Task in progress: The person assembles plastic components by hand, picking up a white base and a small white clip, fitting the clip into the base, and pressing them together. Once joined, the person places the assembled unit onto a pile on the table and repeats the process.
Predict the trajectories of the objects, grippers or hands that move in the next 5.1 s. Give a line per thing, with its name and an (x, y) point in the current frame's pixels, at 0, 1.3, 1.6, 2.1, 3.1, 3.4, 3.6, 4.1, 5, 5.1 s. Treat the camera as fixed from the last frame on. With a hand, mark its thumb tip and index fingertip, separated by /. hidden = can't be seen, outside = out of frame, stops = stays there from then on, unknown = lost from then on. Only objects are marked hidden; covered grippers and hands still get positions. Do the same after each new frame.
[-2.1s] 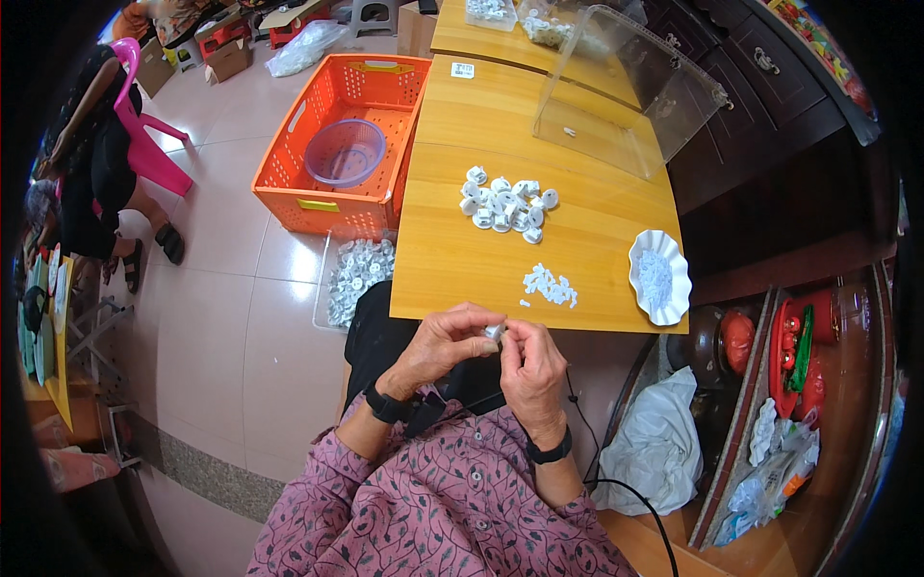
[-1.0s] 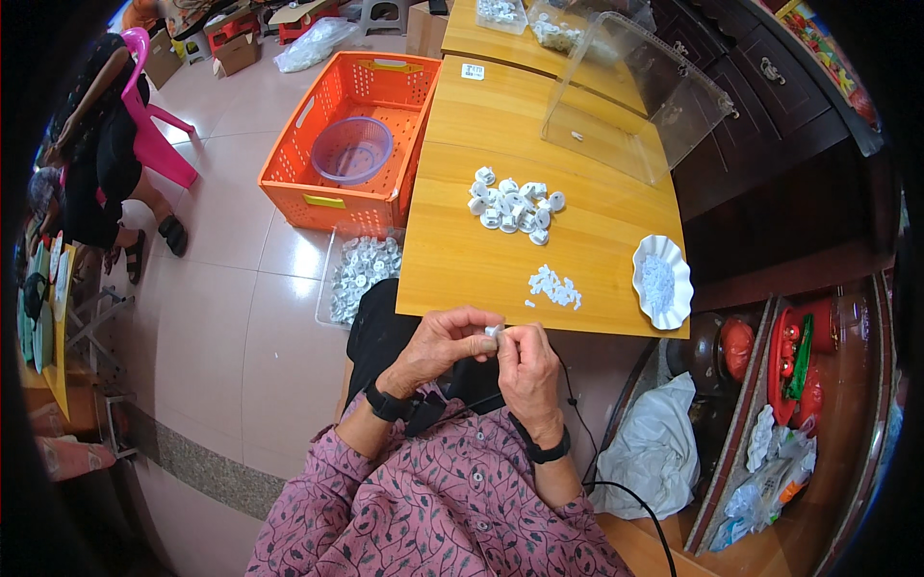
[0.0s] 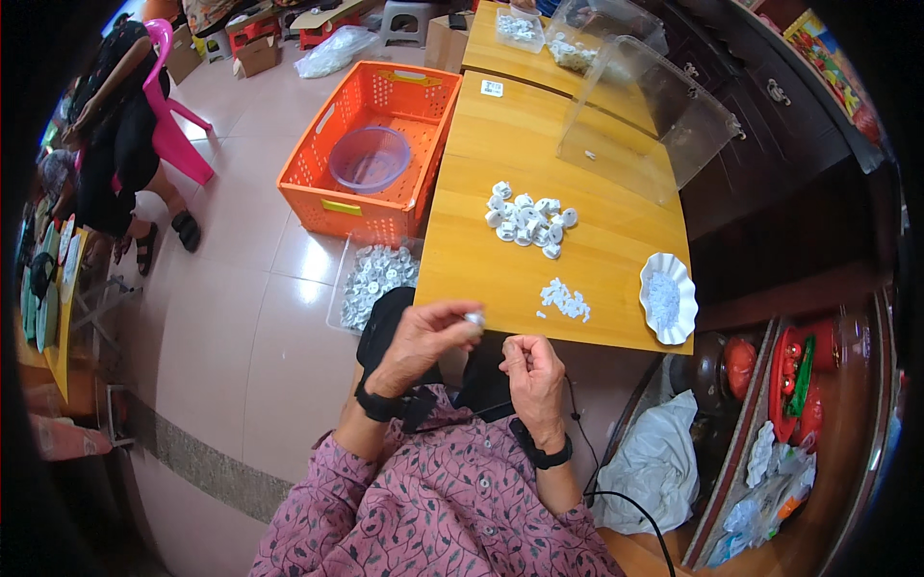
white round plastic base: hidden hidden hidden (487, 295) (504, 320) (510, 331) (513, 335) stops
small white clip: (541, 314) (541, 314) (539, 315) (539, 320) (538, 332) (529, 339) hidden hidden hidden hidden
left hand: (471, 326)/(478, 308) (490, 269)/(498, 265) (486, 294)/(494, 286) (482, 301)/(485, 285) (498, 329)/(508, 302) (501, 342)/(513, 315) (505, 346)/(516, 317) (504, 347)/(514, 319) (507, 354)/(517, 324) (506, 355)/(516, 325)
right hand: (509, 342)/(511, 347) (543, 332)/(545, 324) (540, 331)/(542, 317) (536, 338)/(542, 319) (540, 338)/(542, 333) (531, 341)/(530, 337) (527, 342)/(528, 339) stops

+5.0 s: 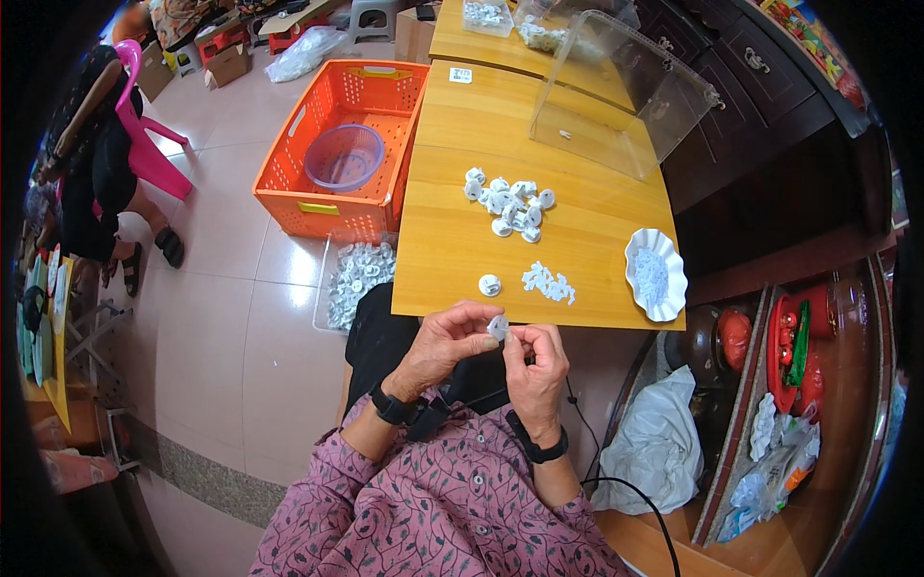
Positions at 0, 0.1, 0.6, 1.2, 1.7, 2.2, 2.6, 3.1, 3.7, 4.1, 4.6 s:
white round plastic base: (498, 327) (497, 328) (495, 326) (496, 327) (494, 329) (484, 325) (484, 329) (480, 327) (421, 296) hidden hidden
left hand: (493, 343)/(501, 312) (492, 344)/(500, 313) (487, 338)/(497, 311) (489, 342)/(497, 311) (489, 344)/(496, 314) (479, 335)/(486, 310) (480, 344)/(487, 315) (476, 337)/(485, 313) (418, 306)/(420, 282) (340, 264)/(338, 258) (408, 273)/(405, 259)
right hand: (512, 335)/(515, 333) (511, 336)/(514, 334) (511, 335)/(516, 334) (507, 336)/(513, 335) (501, 338)/(511, 335) (495, 336)/(501, 333) (493, 337)/(502, 334) (493, 334)/(495, 338) (495, 323)/(498, 322) (521, 312)/(522, 307) (528, 314)/(527, 302)

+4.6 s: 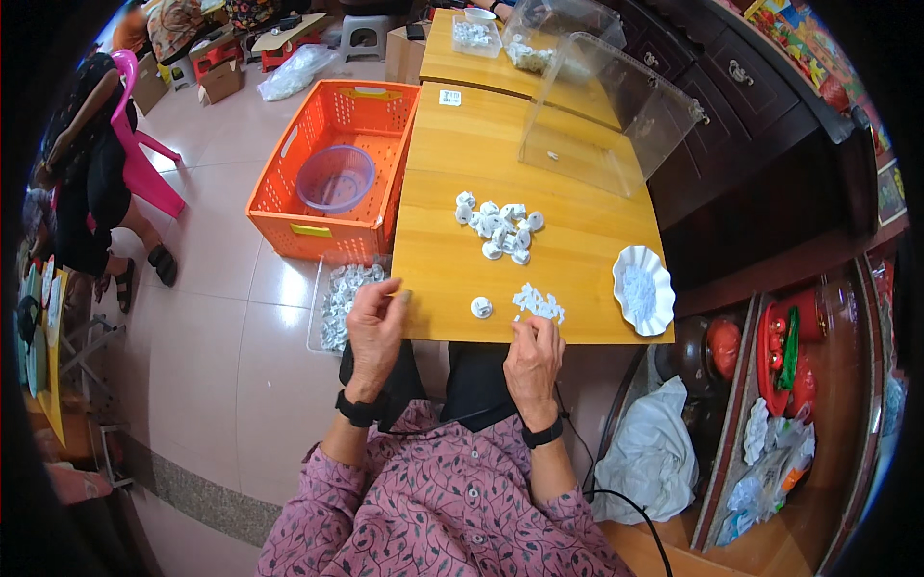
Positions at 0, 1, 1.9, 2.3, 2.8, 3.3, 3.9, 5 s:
white round plastic base: (481, 307) (484, 308) (475, 309) (473, 309) (473, 309) (473, 309) (473, 308) (477, 330)
small white clip: hidden hidden (519, 330) (517, 334) (506, 338) (500, 345) (496, 346) (490, 341)
left hand: (402, 296)/(398, 282) (482, 317)/(482, 297) (471, 318)/(472, 298) (483, 330)/(484, 321) (499, 344)/(502, 347) (495, 348)/(490, 353) (479, 321)/(470, 314) (458, 326)/(478, 314)
right hand: (520, 333)/(518, 322) (515, 344)/(518, 341) (521, 330)/(521, 326) (521, 329)/(523, 321) (514, 338)/(514, 328) (506, 344)/(504, 345) (503, 349)/(504, 350) (499, 346)/(507, 342)

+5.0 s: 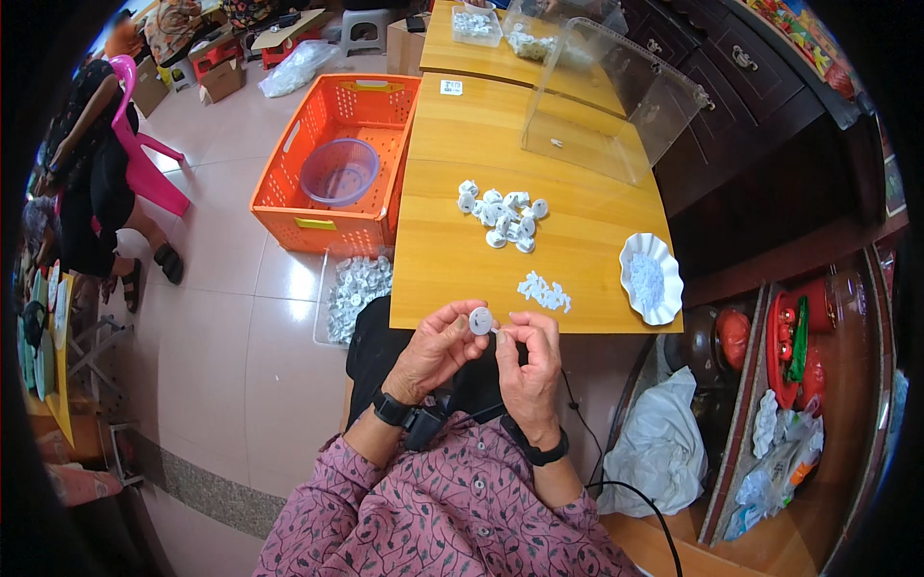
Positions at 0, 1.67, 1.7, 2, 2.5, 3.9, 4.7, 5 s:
white round plastic base: (481, 320) (483, 334) (483, 334) (481, 338) (483, 335) (477, 340) hidden hidden
left hand: (461, 316)/(482, 303) (478, 345)/(484, 321) (478, 346)/(484, 322) (481, 352)/(488, 328) (474, 346)/(483, 322) (472, 347)/(482, 327) (340, 268)/(341, 264) (337, 269)/(338, 265)

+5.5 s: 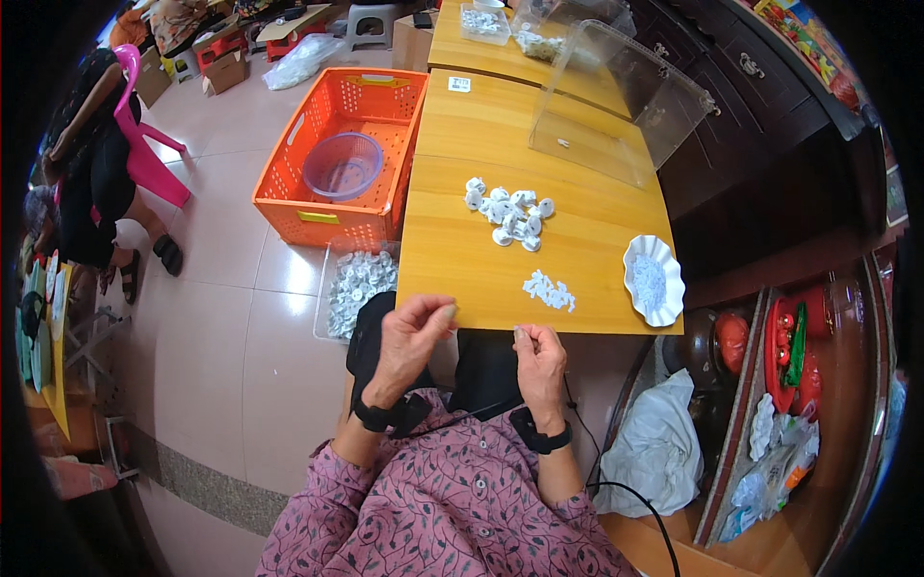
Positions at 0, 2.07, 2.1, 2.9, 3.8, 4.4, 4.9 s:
white round plastic base: (502, 237) (502, 237) (502, 237) (502, 237) (502, 237) (503, 236) (490, 275)
left hand: (447, 310)/(452, 303) (499, 339)/(502, 345) (499, 340)/(502, 345) (502, 354)/(504, 345) (495, 337)/(499, 341) (501, 265)/(503, 253) (486, 278)/(486, 272)
right hand: (518, 331)/(519, 333) (509, 342)/(511, 344) (509, 342)/(511, 345) (510, 348)/(507, 350) (507, 346)/(501, 346) (516, 332)/(519, 336) (517, 332)/(522, 338)

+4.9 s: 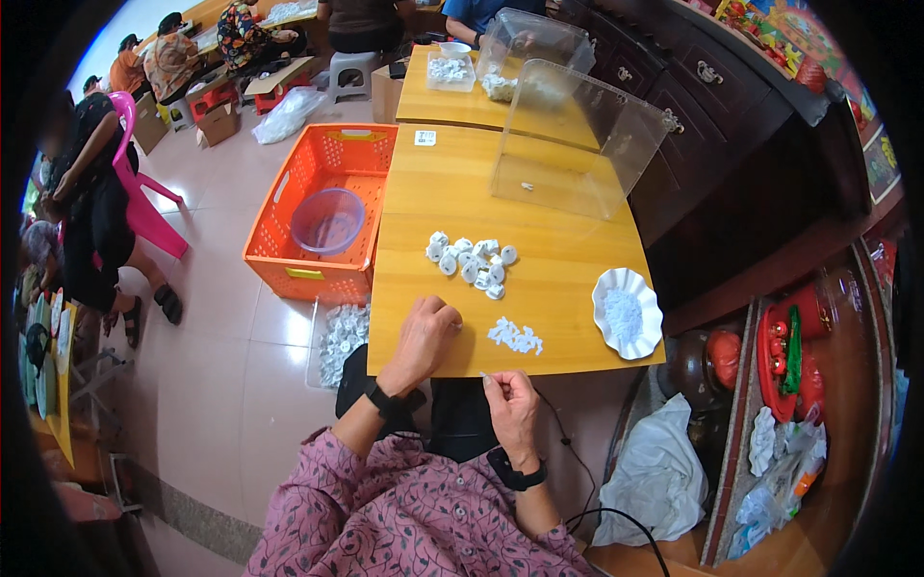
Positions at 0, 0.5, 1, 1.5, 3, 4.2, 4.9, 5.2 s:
white round plastic base: (456, 325) (459, 351) (466, 362) (469, 353) (444, 388) (429, 382) hidden hidden
left hand: (455, 327)/(455, 321) (455, 356)/(459, 342) (448, 362)/(463, 353) (455, 367)/(464, 352) (452, 396)/(455, 376) (441, 389)/(443, 369) (357, 315)/(345, 305) (451, 279)/(427, 243)
right hand: (487, 377)/(492, 383) (483, 379)/(487, 383) (488, 377)/(494, 377) (484, 371)/(490, 368) (467, 394)/(471, 389) (456, 387)/(462, 386) (485, 371)/(490, 368) (504, 363)/(508, 358)

